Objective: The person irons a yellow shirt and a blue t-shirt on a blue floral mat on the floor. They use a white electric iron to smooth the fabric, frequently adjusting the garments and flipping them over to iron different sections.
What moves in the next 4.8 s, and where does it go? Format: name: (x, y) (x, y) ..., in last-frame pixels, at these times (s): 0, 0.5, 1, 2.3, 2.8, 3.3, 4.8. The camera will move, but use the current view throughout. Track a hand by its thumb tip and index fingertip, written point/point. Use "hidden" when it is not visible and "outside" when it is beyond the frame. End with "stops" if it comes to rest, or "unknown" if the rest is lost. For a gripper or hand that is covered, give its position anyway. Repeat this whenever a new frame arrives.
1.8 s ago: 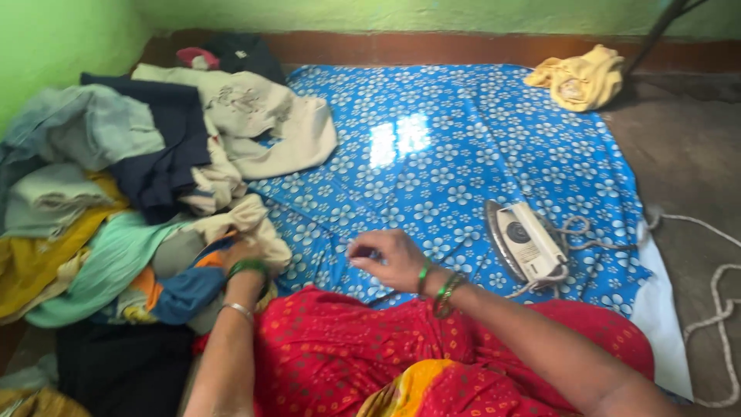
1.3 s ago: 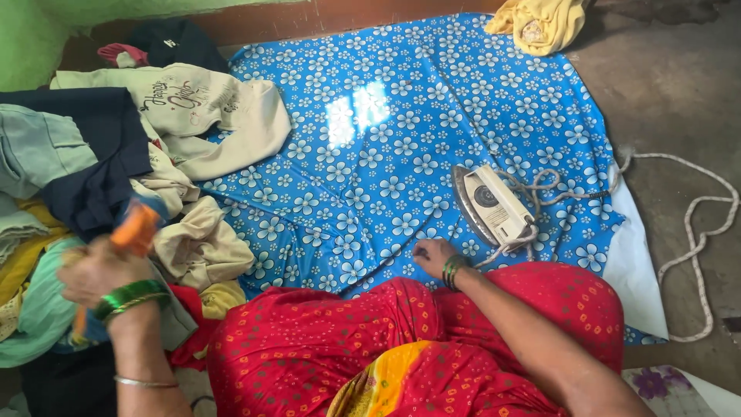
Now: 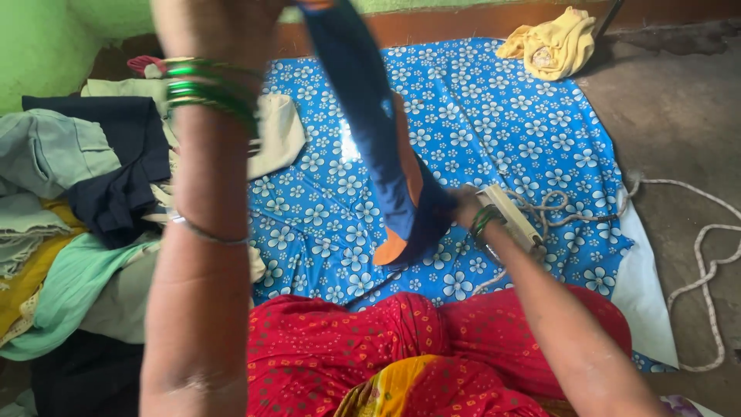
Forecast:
blue t-shirt with orange sleeves: (384, 156) (367, 186) (356, 223) (367, 254) (382, 190) (370, 115) (353, 176)
right hand: (438, 211)/(439, 202) (555, 89)/(544, 90) (445, 236)/(448, 210) (436, 309)/(436, 273) (496, 139)/(501, 139) (511, 131)/(511, 129) (426, 209)/(429, 195)

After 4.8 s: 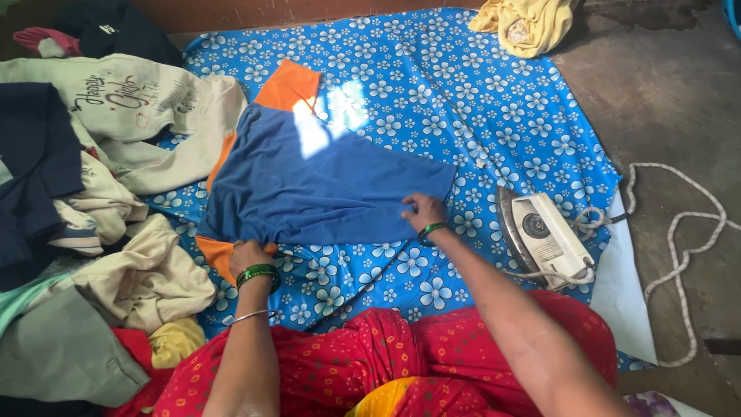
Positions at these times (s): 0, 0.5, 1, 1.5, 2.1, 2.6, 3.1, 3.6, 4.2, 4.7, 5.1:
blue t-shirt with orange sleeves: (324, 185) (361, 214) (364, 218) (362, 216) (351, 248) (339, 249) (349, 243) (348, 239) (334, 244) stops
white electric iron: (544, 235) (544, 235) (544, 235) (544, 235) (544, 235) (544, 235) (544, 235) (540, 235) (492, 208) (453, 215) (383, 205)
left hand: (265, 254)/(257, 248) (245, 300)/(243, 290) (258, 295)/(237, 272) (274, 275)/(258, 271) (240, 307)/(231, 289) (425, 329)/(431, 298) (453, 336)/(462, 324) (422, 308)/(419, 297) (270, 257)/(261, 242) (274, 261)/(260, 259) (264, 259)/(260, 261)
right hand: (405, 213)/(408, 196) (517, 250)/(511, 246) (478, 286)/(461, 262) (472, 286)/(459, 282) (452, 266)/(451, 260) (449, 188)/(457, 172) (470, 187)/(477, 168) (546, 197)/(565, 194) (485, 186)/(495, 190) (439, 191)/(454, 192) (367, 189)/(382, 186)

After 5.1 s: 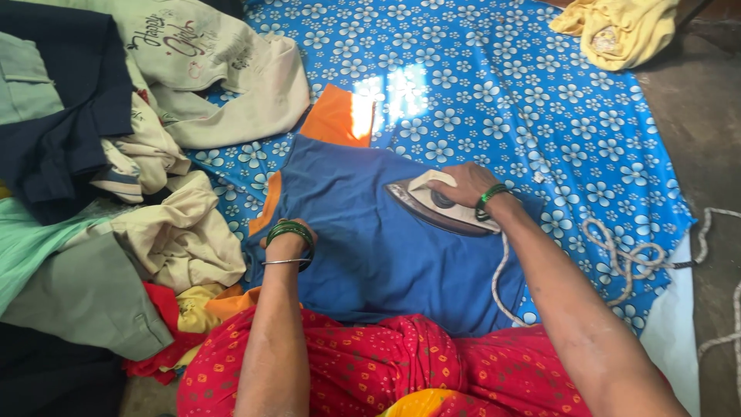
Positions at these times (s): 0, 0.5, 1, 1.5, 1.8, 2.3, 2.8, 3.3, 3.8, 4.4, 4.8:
blue t-shirt with orange sleeves: (382, 241) (382, 241) (382, 241) (382, 241) (382, 241) (382, 241) (382, 241) (382, 241) (382, 241) (382, 241) (398, 236)
white electric iron: (443, 205) (366, 183) (361, 183) (506, 223) (532, 247) (545, 250) (443, 264) (421, 260) (579, 263) (592, 264) (592, 264)
left hand: (308, 239)/(302, 239) (311, 231)/(301, 230) (324, 242)/(313, 240) (327, 246)/(312, 245) (326, 248)/(309, 240) (326, 247)/(310, 241) (308, 240)/(307, 244) (310, 239)/(308, 244) (321, 241)/(309, 245) (312, 229)/(290, 217) (305, 239)/(296, 227)
right hand: (430, 185)/(442, 183) (345, 160)/(366, 158) (341, 163)/(363, 163) (496, 191)/(511, 196) (524, 213)/(540, 219) (543, 213)/(560, 222) (431, 253)/(442, 244) (409, 241)/(425, 240) (581, 221)/(591, 245) (517, 210)/(529, 182) (515, 198)/(523, 192)

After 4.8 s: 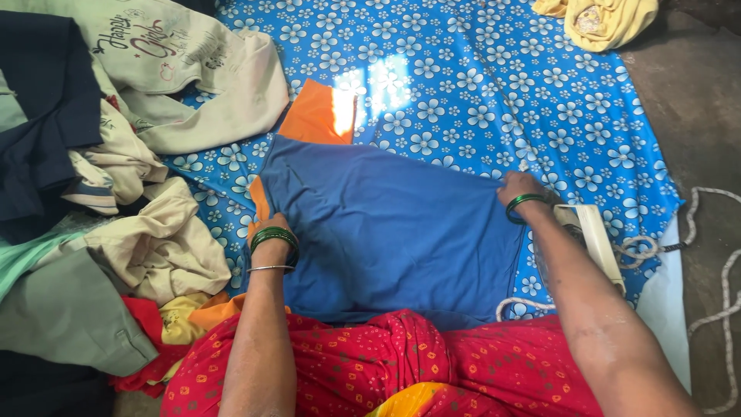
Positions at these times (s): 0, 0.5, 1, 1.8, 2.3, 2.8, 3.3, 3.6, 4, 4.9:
blue t-shirt with orange sleeves: (384, 232) (417, 192) (422, 200) (421, 197) (418, 198) (400, 199) (391, 193) (401, 192) (397, 197) (439, 217)
white electric iron: (582, 246) (582, 246) (582, 246) (571, 241) (573, 217) (506, 238) (414, 230) (374, 236) (443, 259) (490, 248)
left hand: (290, 239)/(280, 227) (317, 232)/(298, 217) (311, 244)/(302, 245) (293, 178)/(285, 168) (303, 183)/(299, 155) (299, 172)/(285, 138) (293, 175)/(282, 145) (285, 184)/(288, 166) (288, 190)/(281, 179) (436, 314)/(455, 292)
right hand: (501, 187)/(509, 180) (522, 166)/(544, 144) (490, 291)/(481, 278) (575, 209)/(580, 223) (576, 194)/(589, 205) (500, 220)/(519, 224) (401, 216)/(419, 211) (354, 216)/(384, 215) (427, 236)/(452, 240) (485, 226)/(504, 225)

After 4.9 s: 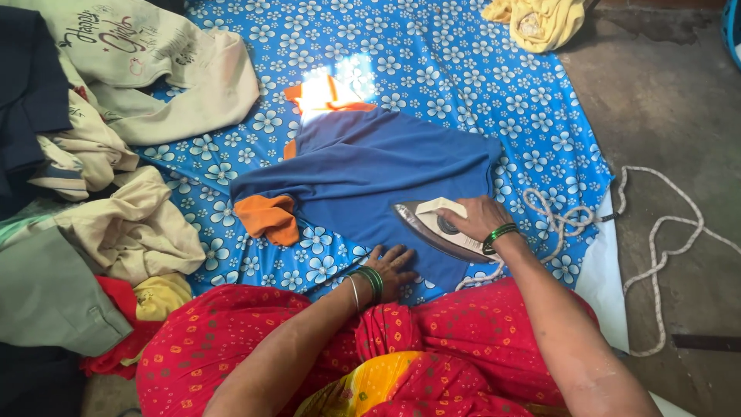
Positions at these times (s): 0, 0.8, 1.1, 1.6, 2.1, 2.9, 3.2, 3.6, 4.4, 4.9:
blue t-shirt with orange sleeves: (388, 182) (388, 182) (391, 203) (377, 190) (388, 197) (380, 193) (308, 201) (309, 201) (349, 239) (349, 236)
white electric iron: (446, 229) (424, 252) (428, 244) (351, 212) (348, 212) (521, 224) (518, 222) (525, 224) stops
left hand: (399, 295)/(417, 274) (432, 322)/(436, 297) (294, 238)/(282, 239) (275, 227)/(269, 226) (270, 235)/(267, 228) (233, 171)/(238, 173) (152, 159)/(163, 150) (238, 170)/(255, 171) (298, 247)/(298, 235) (368, 277)/(358, 246)
right hand: (441, 209)/(459, 210) (411, 241)/(430, 235) (415, 226)/(437, 229) (329, 191)/(358, 194) (326, 190)/(355, 193) (524, 185)/(528, 219) (518, 185)/(527, 214) (484, 182)/(504, 176) (421, 272)/(419, 274) (346, 193)/(354, 163)

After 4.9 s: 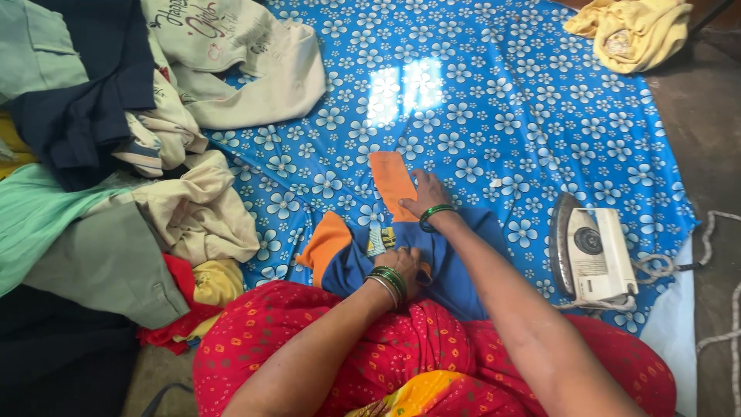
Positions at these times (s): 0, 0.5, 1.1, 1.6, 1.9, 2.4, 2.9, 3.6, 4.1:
blue t-shirt with orange sleeves: (408, 249) (418, 281) (420, 294) (477, 97) (457, 141) (431, 175) (429, 168) (422, 152) (426, 177)
left hand: (420, 292)/(412, 259) (398, 292)/(390, 272) (405, 298)/(392, 292) (430, 71)/(439, 64) (403, 179)/(411, 178) (396, 248)/(377, 250) (387, 235)/(378, 228) (369, 228)/(370, 220) (379, 251)/(371, 246)
right hand: (402, 202)/(415, 172) (450, 292)/(459, 276) (460, 312)/(462, 305) (565, 99)/(573, 86) (519, 209)/(521, 198) (492, 253)/(513, 243) (503, 244)/(507, 234) (516, 237)/(515, 229) (511, 273)/(523, 265)

